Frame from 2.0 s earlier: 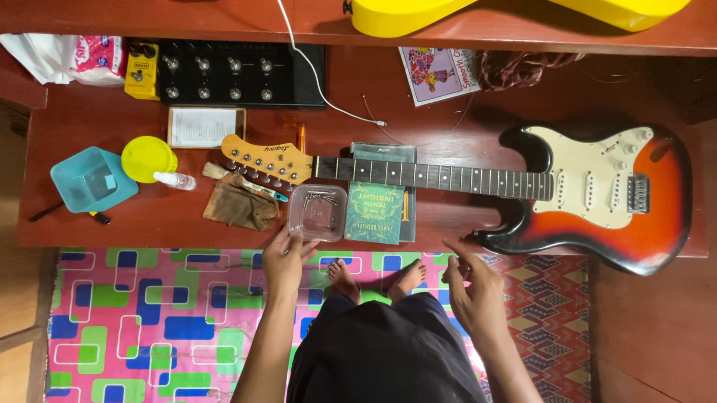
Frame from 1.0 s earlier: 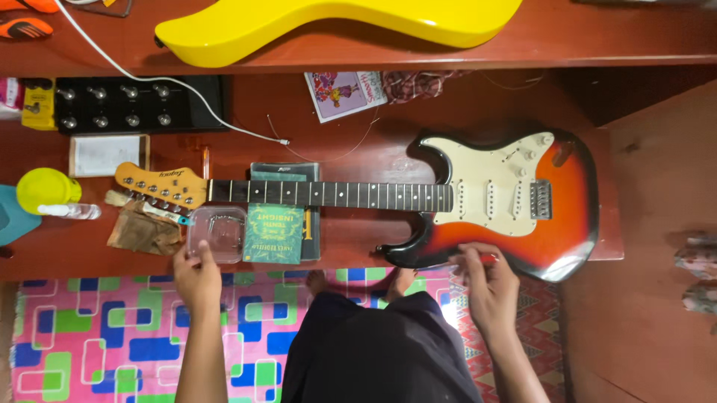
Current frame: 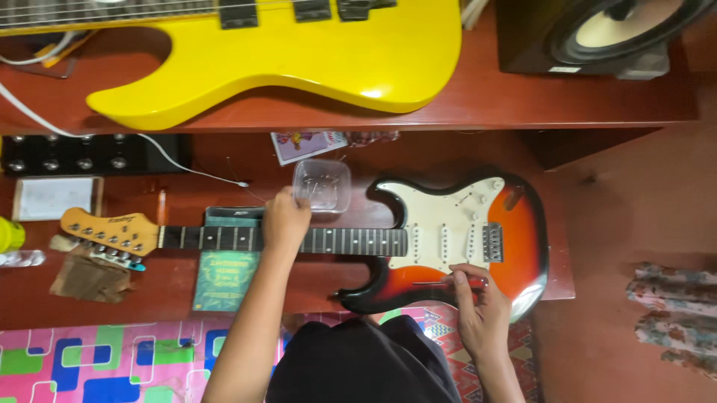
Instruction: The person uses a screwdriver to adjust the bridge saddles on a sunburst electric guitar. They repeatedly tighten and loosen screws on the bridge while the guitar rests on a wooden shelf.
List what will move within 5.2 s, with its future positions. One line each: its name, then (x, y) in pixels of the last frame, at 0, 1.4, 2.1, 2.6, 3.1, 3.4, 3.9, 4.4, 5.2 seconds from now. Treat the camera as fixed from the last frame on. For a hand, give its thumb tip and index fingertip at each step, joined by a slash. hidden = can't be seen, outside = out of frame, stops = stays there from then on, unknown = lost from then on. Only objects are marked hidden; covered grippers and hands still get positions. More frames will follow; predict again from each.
clear plastic container: (322, 186) (333, 204) stops
red-handled screwdriver: (459, 282) (486, 288) (545, 266) (553, 251) (564, 183) (556, 181) (556, 175) (559, 169) (561, 169)
left hand: (298, 200)/(300, 199) (391, 267)/(393, 263) (477, 264)/(477, 261) (498, 254)/(496, 253) (502, 201)/(495, 175) (499, 202)/(494, 175) (498, 201)/(494, 176) (570, 171)/(578, 161) (577, 175)/(583, 148)
right hand: (459, 273)/(454, 271) (487, 278)/(472, 280) (548, 257)/(534, 264) (552, 242)/(541, 248) (568, 176)/(561, 181) (557, 175)/(551, 180) (555, 168)/(551, 174) (546, 172)/(546, 166) (546, 173)/(554, 166)

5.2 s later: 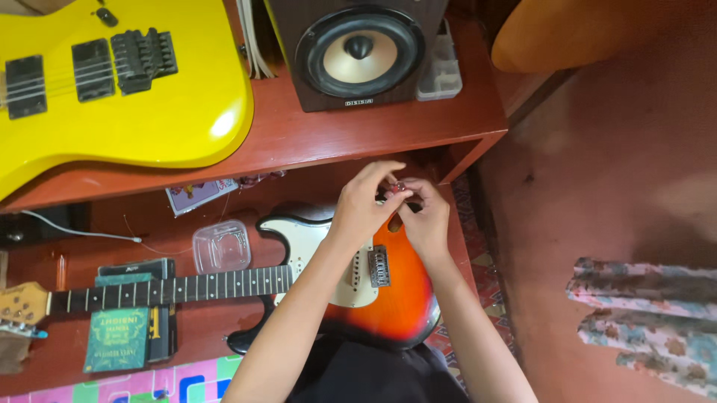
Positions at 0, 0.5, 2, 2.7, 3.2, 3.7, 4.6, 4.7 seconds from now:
red-handled screwdriver: (398, 189) (400, 197) (403, 178) (409, 193) (439, 218) (433, 234) (356, 219) (354, 215)
left hand: (406, 194)/(403, 168) (407, 205)/(413, 183) (404, 181)/(408, 168) (421, 203)/(422, 182) (384, 209)/(384, 206) (347, 219)/(348, 213) (316, 226)/(319, 226) (332, 218)/(336, 221)
right hand: (393, 193)/(399, 185) (397, 200)/(400, 188) (407, 190)/(413, 162) (402, 205)/(415, 175) (436, 217)/(448, 202) (436, 230)/(442, 224) (361, 219)/(369, 213) (360, 215)/(368, 210)

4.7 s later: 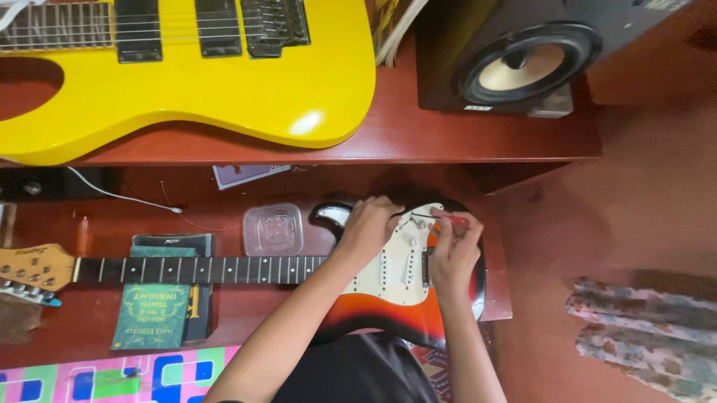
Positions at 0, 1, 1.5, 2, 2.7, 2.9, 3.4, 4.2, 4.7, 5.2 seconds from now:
red-handled screwdriver: (441, 218) (449, 203) (443, 202) (449, 205) (450, 207) (458, 207) (453, 206) (460, 216) (454, 204) (461, 199)
left hand: (400, 217)/(401, 220) (447, 206)/(456, 194) (454, 210)/(449, 199) (468, 210)/(458, 199) (474, 213)/(465, 202) (478, 211)/(483, 202) (468, 213)/(470, 198) (412, 219)/(418, 213) (415, 214)/(412, 215) (416, 213)/(410, 212)
right hand: (448, 219)/(457, 216) (440, 210)/(462, 190) (440, 215)/(447, 199) (437, 210)/(442, 202) (440, 218)/(445, 202) (450, 214)/(454, 186) (453, 220)/(455, 203) (462, 219)/(461, 207) (452, 201)/(455, 201) (458, 198)/(455, 196)

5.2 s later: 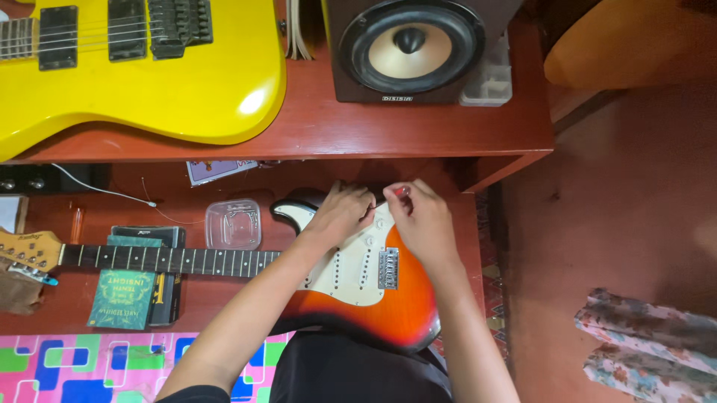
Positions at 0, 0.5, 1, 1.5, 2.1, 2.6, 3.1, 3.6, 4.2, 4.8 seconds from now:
red-handled screwdriver: (393, 196) (444, 288) (395, 319) (396, 314) (402, 298) (402, 296) (396, 297) (401, 295) (397, 298) (397, 303)
left hand: (372, 211)/(368, 210) (235, 230)/(234, 231) (219, 225)/(222, 226) (354, 291)/(354, 292) (374, 295)/(371, 296) (376, 296)/(376, 295) (364, 285)/(372, 285) (375, 299)/(378, 296) (377, 297)/(377, 296) (389, 312)/(404, 301)
right hand: (388, 195)/(389, 193) (461, 279)/(445, 284) (402, 315)/(395, 316) (402, 311)/(400, 313) (395, 293)/(399, 296) (397, 294)/(400, 294) (390, 298)/(390, 293) (399, 293)/(396, 291) (390, 298)/(390, 294) (387, 305)/(396, 291)

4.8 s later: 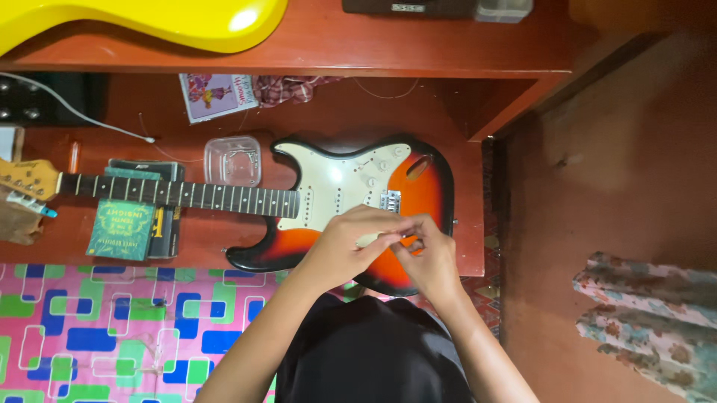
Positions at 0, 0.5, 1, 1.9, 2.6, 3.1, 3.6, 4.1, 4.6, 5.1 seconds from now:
red-handled screwdriver: (403, 233) (400, 231) (385, 232) (392, 228) (388, 219) (400, 216) (415, 229) (440, 201) (310, 152) (269, 134)
left hand: (397, 234)/(413, 223) (406, 237)/(409, 224) (399, 235)/(386, 226) (409, 239)/(411, 221) (401, 226)/(401, 221) (411, 226)/(396, 209) (380, 239)/(380, 238) (334, 223)/(329, 216) (227, 165)/(227, 168) (271, 155)/(275, 154)
right hand: (392, 241)/(402, 228) (404, 243)/(395, 205) (397, 248)/(391, 229) (389, 241)/(396, 225) (391, 238)/(401, 228) (393, 224)/(412, 196) (415, 237)/(410, 237) (447, 204)/(450, 191) (313, 148)/(308, 149) (275, 130)/(273, 131)

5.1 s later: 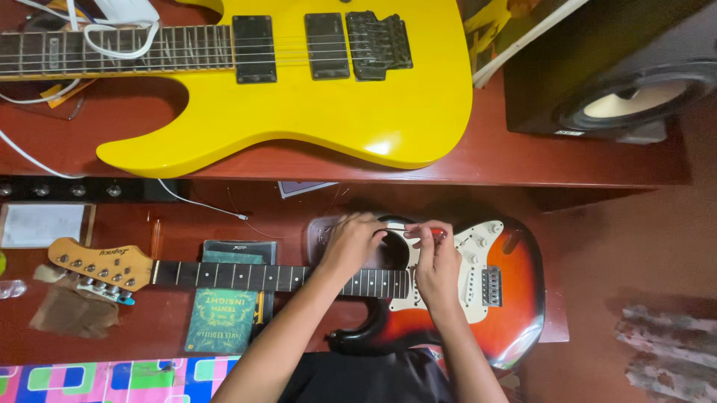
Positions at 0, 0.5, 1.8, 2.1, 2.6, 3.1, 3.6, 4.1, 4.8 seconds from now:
red-handled screwdriver: (419, 231) (415, 227) (415, 217) (416, 220) (405, 219) (414, 215) (410, 216) (432, 211) (408, 218)
left hand: (382, 236)/(385, 234) (384, 230)/(385, 230) (414, 222)/(428, 205) (417, 222)/(424, 214) (415, 222)/(407, 216) (422, 225)/(419, 210) (430, 219)/(418, 209) (437, 220)/(440, 211) (423, 232)/(412, 210)
right hand: (428, 228)/(420, 227) (423, 221)/(416, 223) (410, 216)/(408, 211) (410, 225)/(431, 199) (391, 228)/(401, 209) (401, 221)/(409, 205) (399, 223)/(399, 211) (419, 223)/(423, 199) (409, 225)/(416, 200)

